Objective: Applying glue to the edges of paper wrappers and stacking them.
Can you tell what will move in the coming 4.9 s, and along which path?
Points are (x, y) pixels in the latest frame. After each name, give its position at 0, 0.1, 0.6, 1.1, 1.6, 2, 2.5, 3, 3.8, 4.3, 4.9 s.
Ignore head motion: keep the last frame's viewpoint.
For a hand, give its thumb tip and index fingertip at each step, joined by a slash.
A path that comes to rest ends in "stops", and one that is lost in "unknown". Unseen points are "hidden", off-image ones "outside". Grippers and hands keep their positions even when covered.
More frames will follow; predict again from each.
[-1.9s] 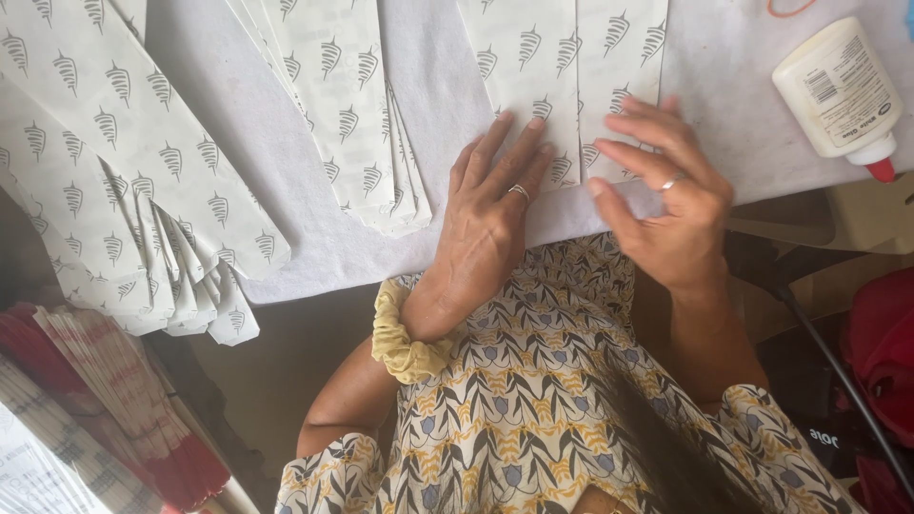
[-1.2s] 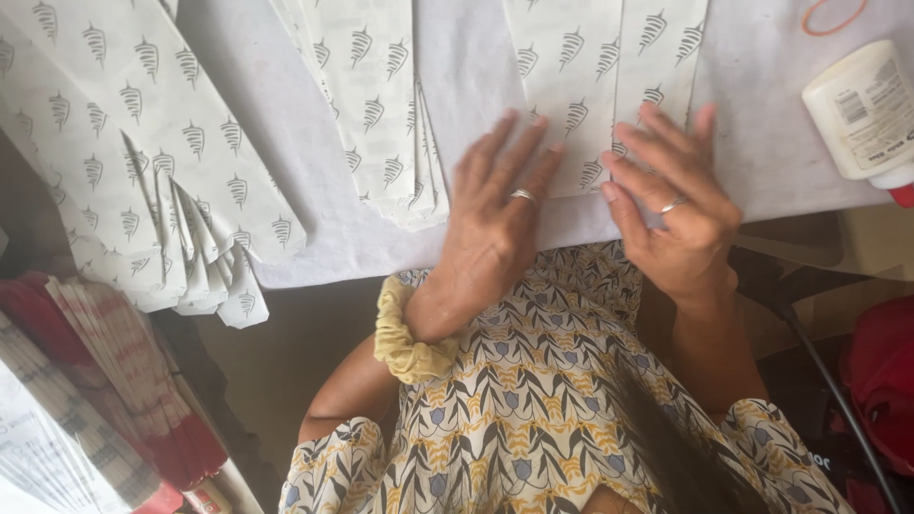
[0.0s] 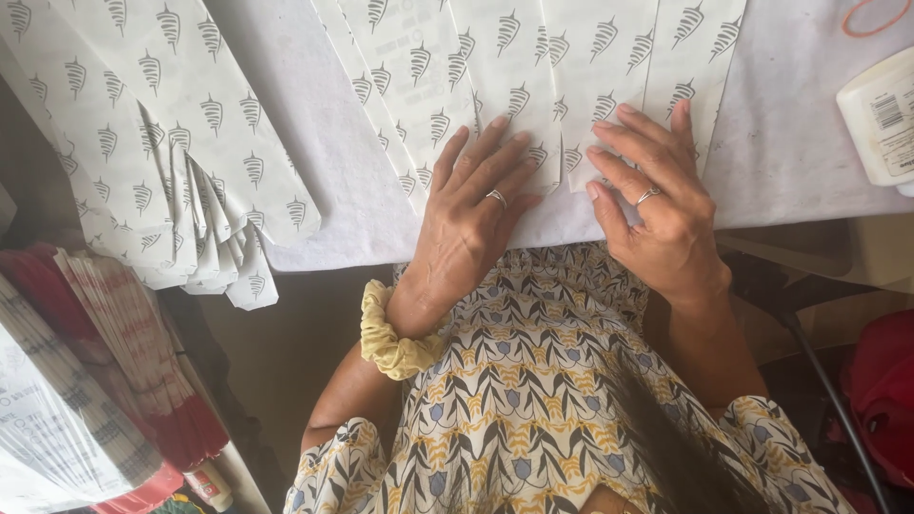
left hand: (534, 191)/(536, 165) (536, 192)/(537, 166) (517, 194)/(516, 189) (512, 179)/(527, 158) (491, 196)/(546, 151) (432, 156)/(437, 115) (362, 165)/(363, 103) (316, 154)/(325, 76) (444, 202)/(438, 197) (441, 196)/(432, 194) (436, 197)/(468, 163)
right hand: (593, 171)/(589, 154) (571, 185)/(571, 168) (543, 181)/(550, 186) (551, 169)/(543, 163) (584, 174)/(597, 144) (543, 180)/(547, 157) (460, 199)/(449, 176) (453, 191)/(440, 164) (456, 201)/(471, 197) (458, 179)/(475, 190) (517, 172)/(516, 152)

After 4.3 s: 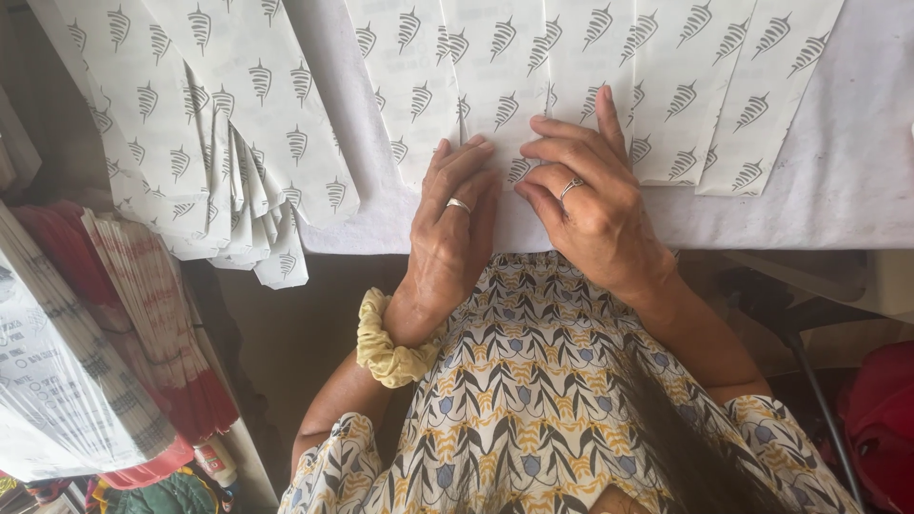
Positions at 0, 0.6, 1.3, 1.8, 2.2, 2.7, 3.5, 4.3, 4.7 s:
white printed paper wrapper: (267, 79) (267, 79) (267, 79) (267, 79) (267, 79) (267, 79) (367, 74) (352, 93) (347, 92)
left hand: (493, 189)/(489, 187) (484, 189)/(526, 157) (406, 172)/(440, 136) (434, 187)/(439, 153) (423, 196)/(419, 181) (430, 181)/(418, 173) (370, 163)/(395, 120) (370, 200)/(362, 179) (357, 196)/(349, 178)
right hand: (513, 172)/(531, 186) (576, 171)/(582, 151) (512, 187)/(516, 171) (470, 190)/(473, 168) (440, 197)/(448, 193) (443, 173)/(451, 186) (447, 178)/(437, 168) (387, 206)/(384, 185) (375, 198)/(380, 188)

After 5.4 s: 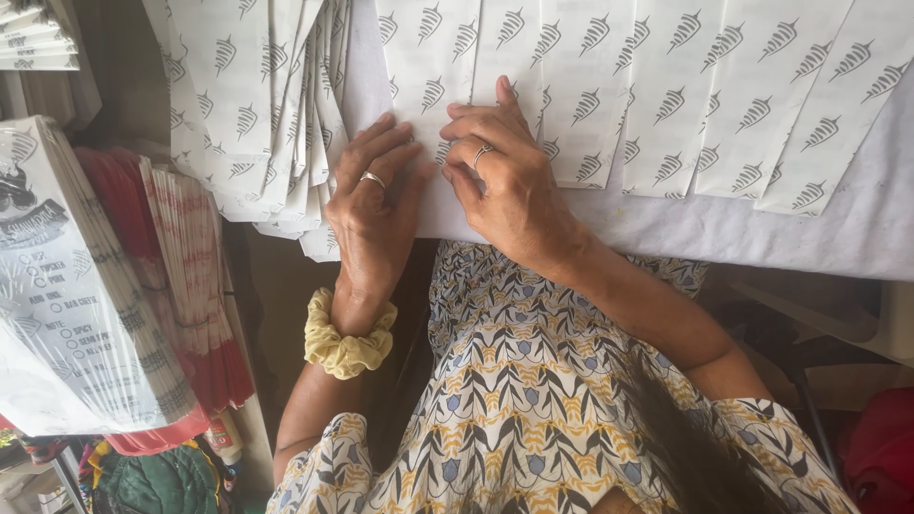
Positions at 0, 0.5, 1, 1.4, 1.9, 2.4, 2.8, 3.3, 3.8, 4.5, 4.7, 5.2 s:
white glue bottle with red cap: hidden hidden outside outside outside (893, 240) outside outside outside (895, 214) (849, 207) (882, 216)
left hand: (423, 158)/(416, 146) (397, 163)/(423, 144) (713, 197)/(734, 174) (745, 198)/(798, 186) (770, 218)/(790, 185) (767, 224)/(793, 186) (759, 233)/(790, 183) (779, 205)/(794, 181) (754, 180)/(791, 182) (714, 200)/(730, 168) (716, 213)/(730, 165) (723, 179)/(731, 169)
right hand: (446, 155)/(452, 168) (444, 162)/(438, 147) outside outside (878, 248)/outside (856, 249)/outside (892, 251)/outside outside outside (869, 226)/outside (821, 223)/(902, 197) (859, 231)/outside

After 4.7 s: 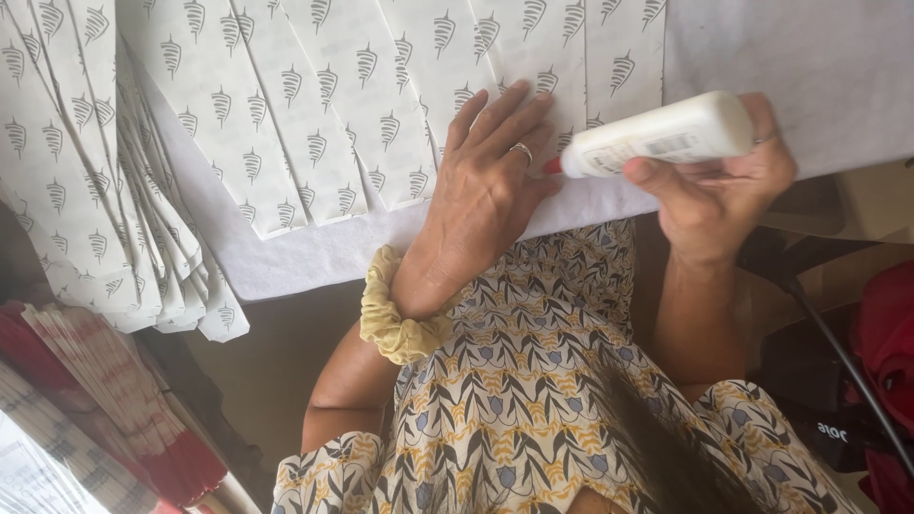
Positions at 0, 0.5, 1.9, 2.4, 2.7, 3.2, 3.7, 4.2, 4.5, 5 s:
white glue bottle with red cap: (657, 137) (694, 135) (567, 153) (556, 157) (639, 144) (522, 151) (487, 162) (463, 168) (531, 152) (420, 166)
left hand: (560, 176)/(547, 130) (546, 145)/(547, 134) (490, 189)/(473, 159) (453, 177)/(471, 159) (446, 171)/(471, 154) (407, 197)/(387, 179) (412, 202)/(383, 179) (388, 185)/(389, 177) (370, 184)/(380, 175) (334, 222)/(314, 199)
right hand: (641, 160)/(697, 113) (677, 157)/(743, 119) (557, 178)/(596, 126) (545, 180)/(584, 140) (627, 164)/(684, 118) (505, 176)/(551, 129) (477, 186)/(512, 133) (450, 191)/(488, 147) (522, 172)/(561, 130) (406, 193)/(446, 145)

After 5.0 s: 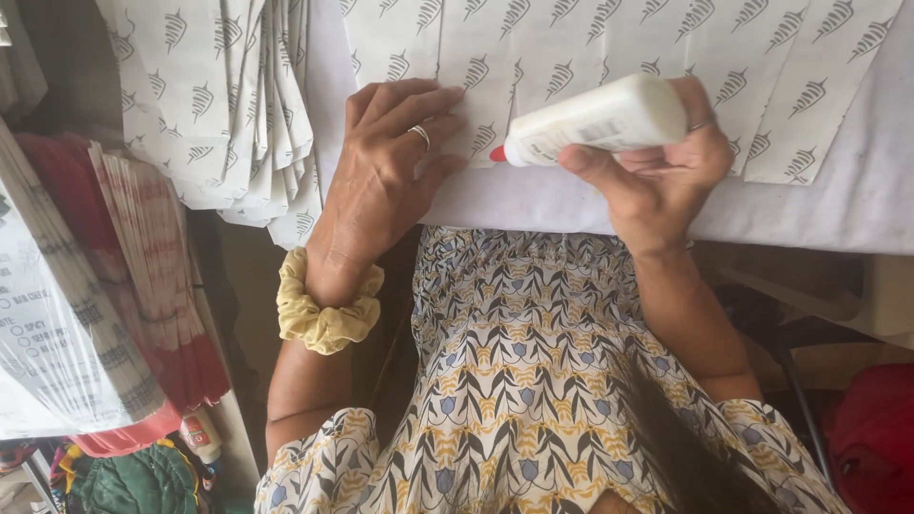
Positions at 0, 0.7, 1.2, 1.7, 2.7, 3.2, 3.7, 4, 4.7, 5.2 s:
white glue bottle with red cap: (597, 123) (608, 128) (577, 133) (522, 91) (469, 105) (551, 88) outside outside stops
left hand: (466, 156)/(462, 125) (471, 146)/(460, 128) (450, 122)/(461, 121) (380, 125)/(370, 105) (382, 137)/(368, 105) (344, 114)/(370, 104) (671, 140)/(675, 122) (803, 179)/(804, 167) (774, 192)/(776, 173) (755, 170)/(746, 160)
right hand: (570, 147)/(633, 109) (584, 153)/(644, 118) (558, 157)/(610, 113) (502, 119)/(551, 78) (441, 136)/(489, 89) (530, 111)/(576, 72) outside (862, 183)/(883, 177) (826, 180)/(837, 175) (821, 166)/(822, 172)

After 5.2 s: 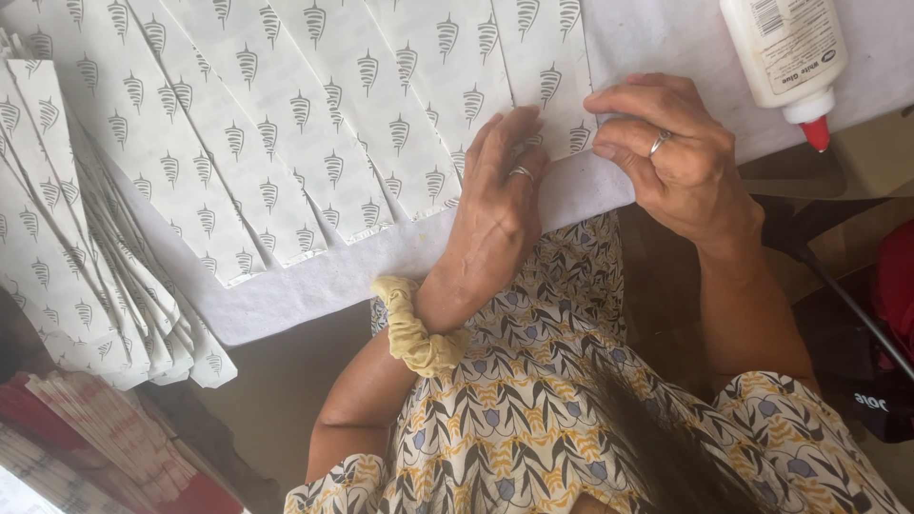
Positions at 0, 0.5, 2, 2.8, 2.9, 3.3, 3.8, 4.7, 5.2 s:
white printed paper wrapper: (460, 80) (460, 80) (460, 80) (453, 88) (462, 89) (468, 93) stops
left hand: (539, 162)/(530, 154) (539, 153)/(526, 173) (527, 164)/(546, 139) (472, 198)/(461, 180) (474, 196)/(469, 175) (469, 208)/(483, 191) (478, 208)/(463, 194) (465, 182)/(458, 196) (498, 175)/(465, 157)
right hand: (592, 134)/(594, 139) (582, 130)/(604, 130) (593, 123)/(596, 117) (497, 185)/(493, 163) (509, 178)/(503, 167) (512, 184)/(515, 174) (514, 183)/(516, 175) (512, 154)/(524, 169) (504, 159)/(511, 154)

